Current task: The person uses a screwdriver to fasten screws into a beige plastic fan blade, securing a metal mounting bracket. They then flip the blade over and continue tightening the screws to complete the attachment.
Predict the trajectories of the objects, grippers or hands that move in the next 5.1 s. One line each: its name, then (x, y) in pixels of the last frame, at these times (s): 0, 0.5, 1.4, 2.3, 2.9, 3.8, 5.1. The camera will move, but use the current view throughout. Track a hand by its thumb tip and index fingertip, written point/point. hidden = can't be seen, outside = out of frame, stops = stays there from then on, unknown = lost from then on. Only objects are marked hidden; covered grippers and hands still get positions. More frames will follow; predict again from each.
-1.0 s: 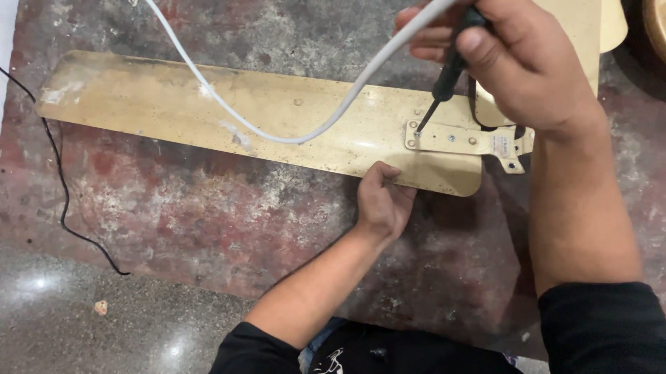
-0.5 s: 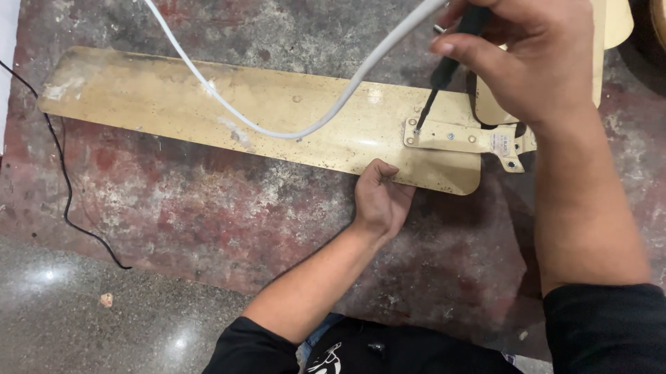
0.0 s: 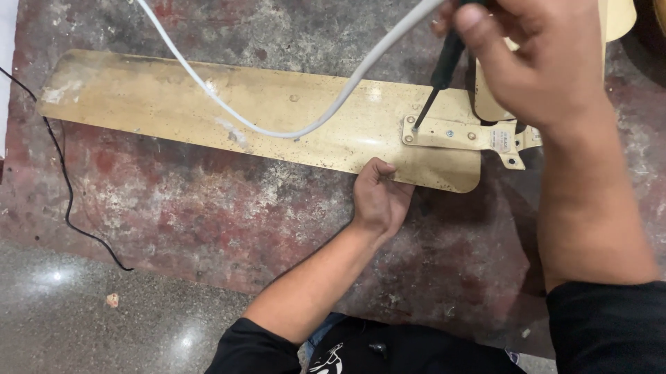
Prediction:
dark-handled screwdriver: (444, 69) (455, 80) hidden (647, 133) (595, 164) (534, 183) (459, 133)
beige fan blade with bracket: (279, 114) (282, 118) (281, 117) (275, 116) (280, 157) (319, 151) (318, 148)
beige fan blade with bracket: (562, 26) (562, 26) (562, 26) (574, 59) (534, 58) (518, 88) (518, 88)
left hand: (389, 164)/(405, 153) (390, 167)/(405, 156) (382, 158)/(399, 145) (362, 156)/(374, 139) (394, 200)/(407, 191) (437, 219)/(457, 146) (434, 215)/(459, 144)
right hand: (444, 51)/(451, 29) (466, 34)/(460, 14) (643, 90)/(643, 91) (596, 144)/(609, 123) (568, 162)/(580, 144) (663, 176)/(614, 200) (518, 122)/(512, 173)

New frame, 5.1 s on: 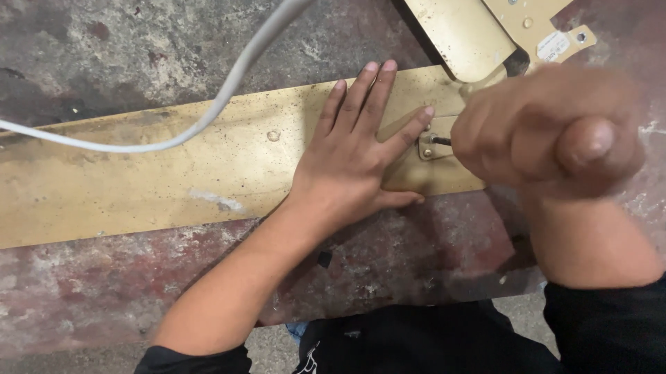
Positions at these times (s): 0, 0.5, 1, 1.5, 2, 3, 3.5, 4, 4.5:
dark-handled screwdriver: (463, 143) (530, 159) (538, 163) (611, 208) (582, 183) (572, 166) (551, 170) (565, 142) (578, 168)
beige fan blade with bracket: (245, 158) (246, 161) (259, 165) (289, 149) (304, 156) (297, 152) (302, 165) (310, 155) (297, 157)
left hand: (416, 207)/(432, 113) (417, 207)/(434, 111) (450, 195)/(453, 122) (510, 185)/(535, 156) (528, 178)/(545, 119) (539, 165)/(547, 145) (556, 172)/(561, 144) (564, 138)/(565, 115) (541, 161)/(551, 134)
right hand: (585, 147)/(547, 195) (635, 146)/(547, 143) (572, 198)/(523, 146) (550, 212)/(521, 159) (521, 168)/(482, 162) (515, 163)/(483, 143) (517, 171)/(502, 154) (523, 134)/(488, 136) (561, 201)/(481, 157)

